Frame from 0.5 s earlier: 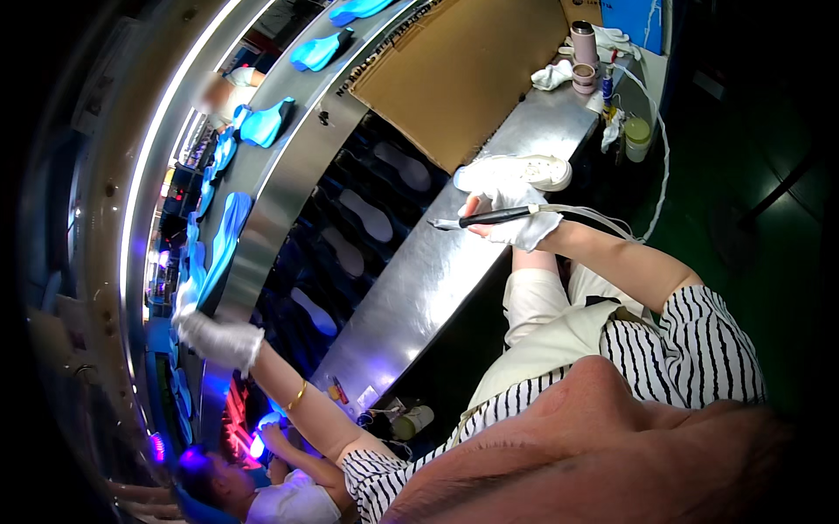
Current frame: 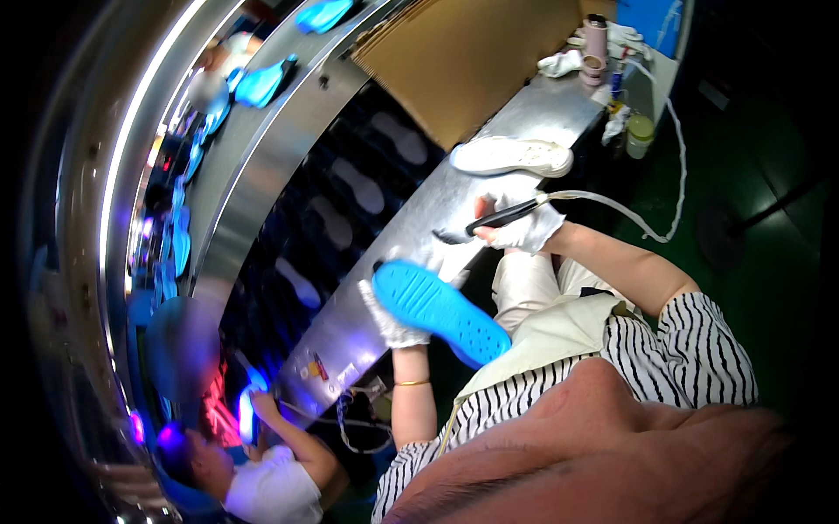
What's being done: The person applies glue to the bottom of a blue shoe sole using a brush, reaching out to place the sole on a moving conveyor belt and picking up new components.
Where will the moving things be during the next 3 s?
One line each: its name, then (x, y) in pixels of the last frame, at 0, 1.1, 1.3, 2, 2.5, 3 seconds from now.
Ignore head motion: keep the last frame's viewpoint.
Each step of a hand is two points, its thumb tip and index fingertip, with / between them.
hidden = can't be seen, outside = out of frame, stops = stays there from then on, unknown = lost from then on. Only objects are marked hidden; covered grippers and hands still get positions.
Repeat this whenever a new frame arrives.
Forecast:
blue shoe sole: (439, 310) (448, 284) (452, 296) (396, 258) (354, 268) (397, 223)
black glue brush with hose: (494, 220) (460, 264) (489, 266) (481, 257) (461, 245) (463, 255)
left hand: (361, 281)/(405, 257) (384, 277)/(421, 237) (390, 284)/(432, 247) (367, 287)/(399, 230) (335, 304)/(368, 225) (362, 258)/(405, 213)
right hand: (478, 236)/(481, 219) (458, 269)/(453, 260) (480, 276)/(475, 267) (472, 266)/(465, 258) (458, 258)/(456, 250) (468, 267)/(460, 265)

